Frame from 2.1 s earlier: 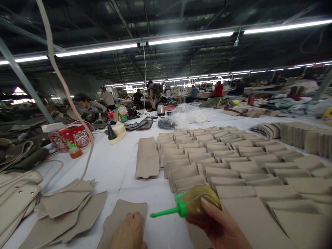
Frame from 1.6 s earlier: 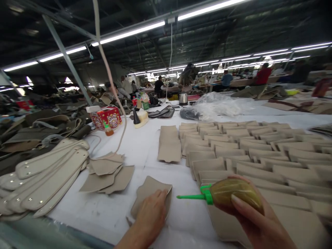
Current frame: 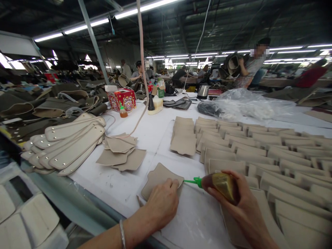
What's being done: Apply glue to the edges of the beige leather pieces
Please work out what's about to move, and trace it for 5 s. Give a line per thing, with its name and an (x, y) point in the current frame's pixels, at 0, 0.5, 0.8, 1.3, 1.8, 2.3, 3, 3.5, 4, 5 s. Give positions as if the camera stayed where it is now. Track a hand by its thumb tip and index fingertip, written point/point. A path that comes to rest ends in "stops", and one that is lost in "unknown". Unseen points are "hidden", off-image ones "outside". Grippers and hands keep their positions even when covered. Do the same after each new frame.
amber glue bottle with green nozzle: (219, 186) (218, 186) (217, 186) (214, 203) (218, 201) (214, 212) (222, 203) (223, 209) (226, 200) (226, 202)
left hand: (173, 194)/(178, 188) (172, 195)/(177, 193) (173, 195)/(178, 192) (174, 197)/(179, 192) (175, 197)/(180, 191) (176, 201)/(183, 193) (176, 200)/(183, 195) (176, 200)/(183, 196) (172, 199)/(182, 192) (170, 199)/(183, 190)
right hand: (212, 187)/(222, 175) (211, 186)/(220, 174) (211, 187)/(219, 176) (209, 201)/(214, 185) (212, 204)/(217, 185) (210, 212)/(214, 191) (215, 205)/(222, 188) (218, 210)/(222, 191) (220, 203)/(226, 186) (221, 200)/(229, 189)

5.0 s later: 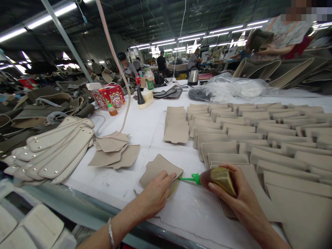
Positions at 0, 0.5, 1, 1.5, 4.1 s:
beige leather piece: (161, 174) (161, 173) (160, 174) (160, 174) (179, 127)
left hand: (166, 187)/(178, 177) (166, 187)/(178, 177) (166, 186)/(178, 176) (166, 187)/(177, 177) (176, 138)/(180, 127)

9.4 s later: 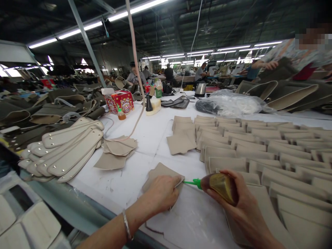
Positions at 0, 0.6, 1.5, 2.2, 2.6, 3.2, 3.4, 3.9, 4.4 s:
amber glue bottle with green nozzle: (219, 187) (219, 186) (215, 199) (217, 203) (219, 205) (217, 208) (213, 212) (215, 199) (218, 188)
right hand: (212, 185)/(221, 173) (213, 188)/(221, 174) (211, 197)/(217, 181) (212, 208)/(218, 189) (214, 209)/(220, 190) (213, 211)/(218, 192) (212, 212)/(217, 193) (211, 198)/(217, 182) (211, 187)/(219, 174)

